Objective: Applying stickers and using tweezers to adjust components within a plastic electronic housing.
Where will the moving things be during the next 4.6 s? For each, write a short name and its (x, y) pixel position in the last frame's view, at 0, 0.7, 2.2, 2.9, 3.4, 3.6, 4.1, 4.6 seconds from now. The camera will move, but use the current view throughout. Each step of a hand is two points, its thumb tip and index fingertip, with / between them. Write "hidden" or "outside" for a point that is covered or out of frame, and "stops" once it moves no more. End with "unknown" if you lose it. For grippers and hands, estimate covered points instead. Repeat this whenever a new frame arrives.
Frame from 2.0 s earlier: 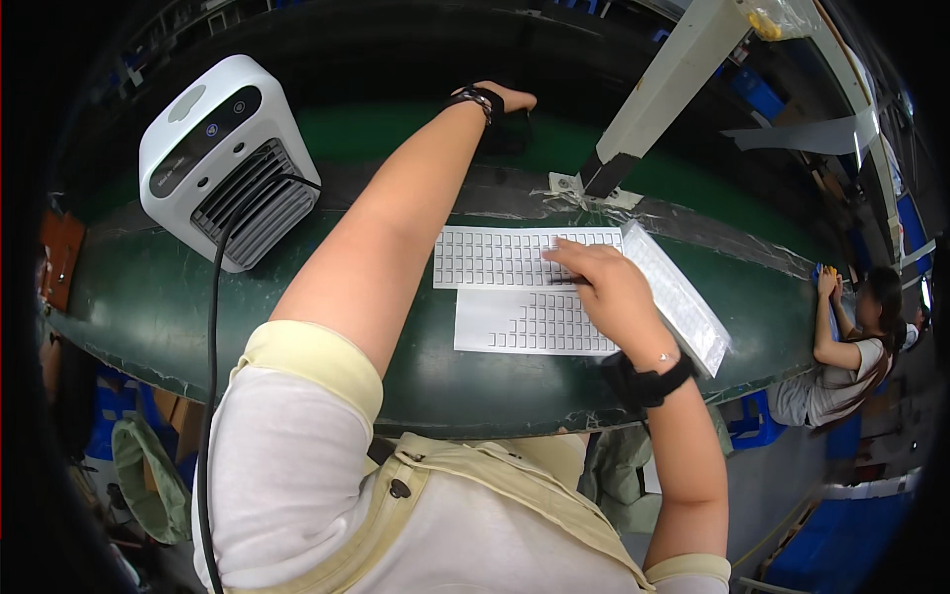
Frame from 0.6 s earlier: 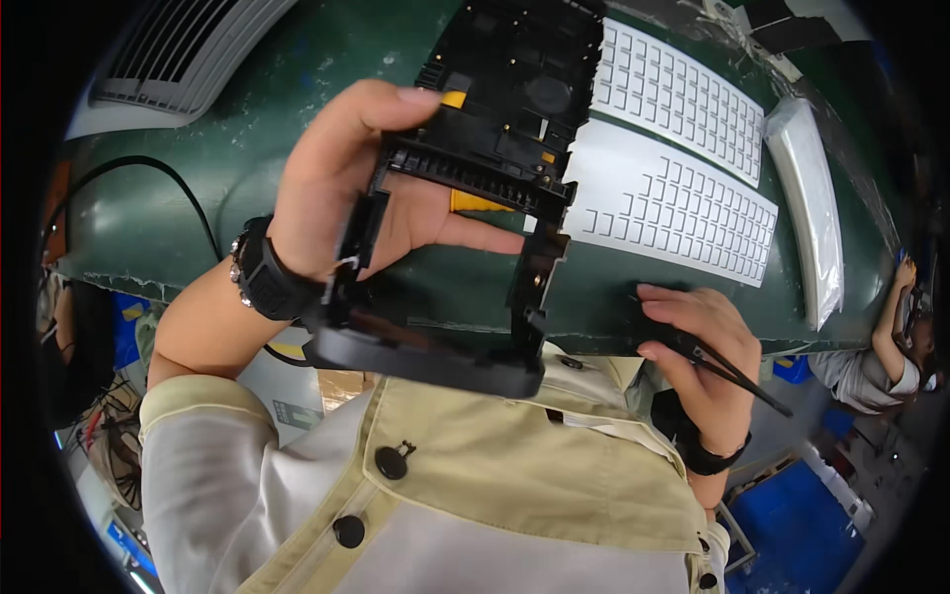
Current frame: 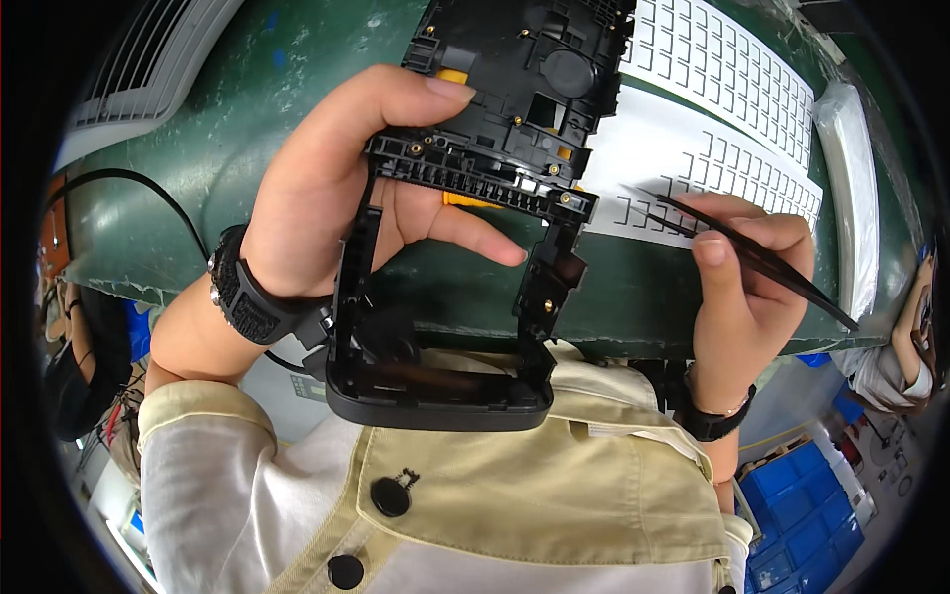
black plastic housing: (490, 156) (489, 161) (501, 170) (498, 171) (499, 174) (500, 172) (565, 167) (586, 138)
black tweezers: (750, 249) (759, 246) (767, 253) (767, 255) (751, 237) (757, 236) (788, 161) (749, 174)
left hand: (419, 64)/(529, 86) (415, 64)/(527, 87) (415, 82)/(511, 100) (406, 84)/(500, 95) (406, 87)/(503, 98) (402, 85)/(499, 96) (543, 224)/(560, 63) (564, 307)/(616, 76)
right hand: (688, 234)/(741, 232) (705, 221)/(762, 220) (702, 232)/(755, 225) (723, 242)/(757, 234) (717, 219)/(754, 217) (734, 221)/(763, 218) (814, 140)/(813, 122) (730, 137)/(769, 129)

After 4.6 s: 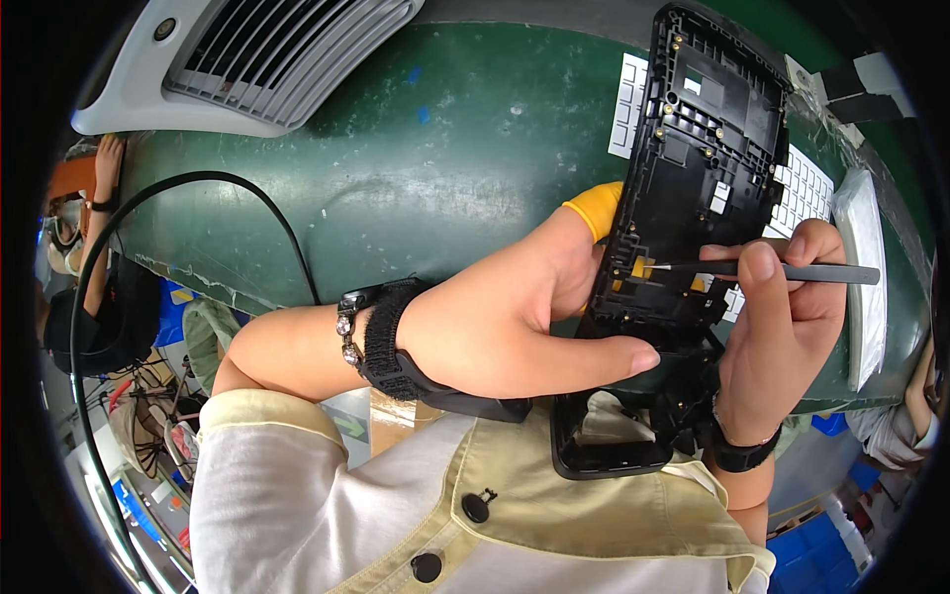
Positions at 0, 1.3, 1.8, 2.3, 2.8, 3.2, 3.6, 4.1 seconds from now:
black plastic housing: (675, 245) (672, 239) (665, 247) (632, 230) outside outside outside outside
black tweezers: (769, 270) (756, 256) (753, 260) (891, 238) (873, 218) (833, 196) (838, 196) (834, 186)
left hand: (656, 352)/(696, 202) (649, 353)/(687, 204) (627, 279)/(662, 210) (615, 212)/(635, 159) outside outside outside outside
right hand: (759, 248)/(785, 239) (744, 232)/(770, 228) (733, 243)/(761, 236) (888, 224)/(900, 227) (861, 200)/(868, 202) (825, 183)/(826, 182) (825, 181)/(831, 184) (825, 173)/(827, 173)

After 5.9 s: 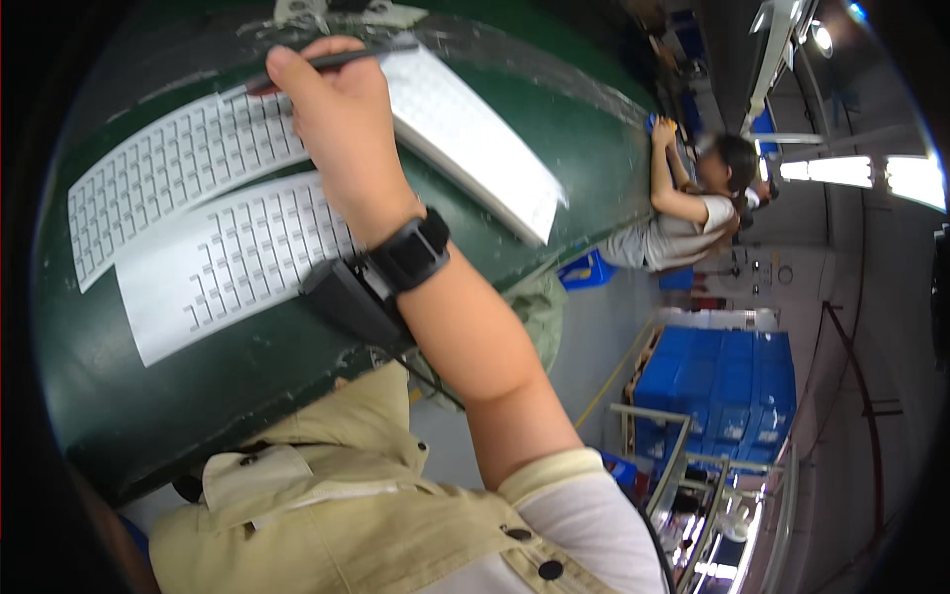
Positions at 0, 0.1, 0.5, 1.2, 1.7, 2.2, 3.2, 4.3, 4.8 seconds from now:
black tweezers: (327, 64) (321, 70) (332, 57) (348, 70) (341, 67) (333, 73) stops
right hand: (280, 57)/(299, 62) (281, 58)/(297, 67) (292, 53)/(318, 53) (314, 61)/(328, 67) (310, 59)/(324, 63) (305, 66)/(322, 69) (321, 64)/(335, 67) (316, 75)/(332, 69) (307, 74)/(323, 76)

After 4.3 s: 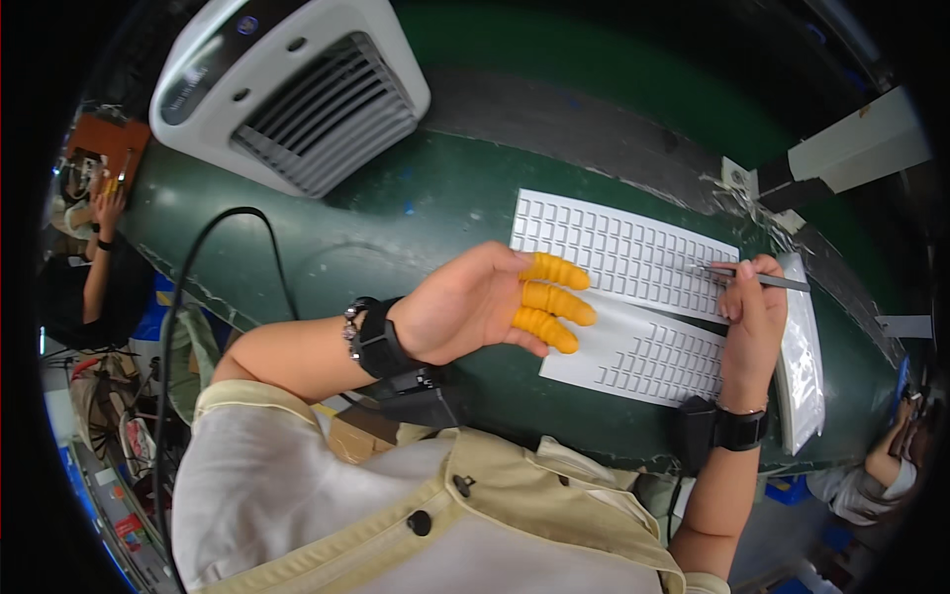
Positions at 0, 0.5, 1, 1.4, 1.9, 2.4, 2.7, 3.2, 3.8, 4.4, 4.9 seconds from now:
white mini air cooler: (288, 86) (288, 86) (288, 86) (291, 67) (297, 78) (301, 89) (295, 94) stops
left hand: (509, 238)/(573, 273) (228, 164)/(371, 84) (127, 232)/(152, 98) (212, 133)/(207, 90) (219, 148)/(207, 102) (187, 180)/(195, 115) unknown

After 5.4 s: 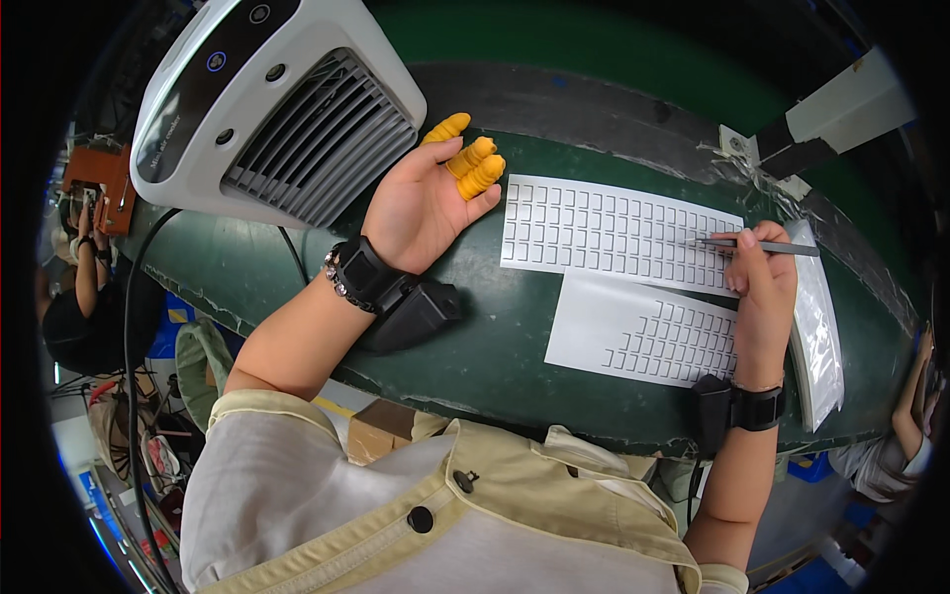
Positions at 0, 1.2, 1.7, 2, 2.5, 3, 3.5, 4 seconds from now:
left hand: (454, 143)/(475, 122) (428, 126)/(462, 122) (412, 148)/(432, 95) (398, 138)/(408, 83) (400, 140)/(413, 78) (396, 134)/(422, 87) (466, 157)/(515, 167) (445, 146)/(466, 148)

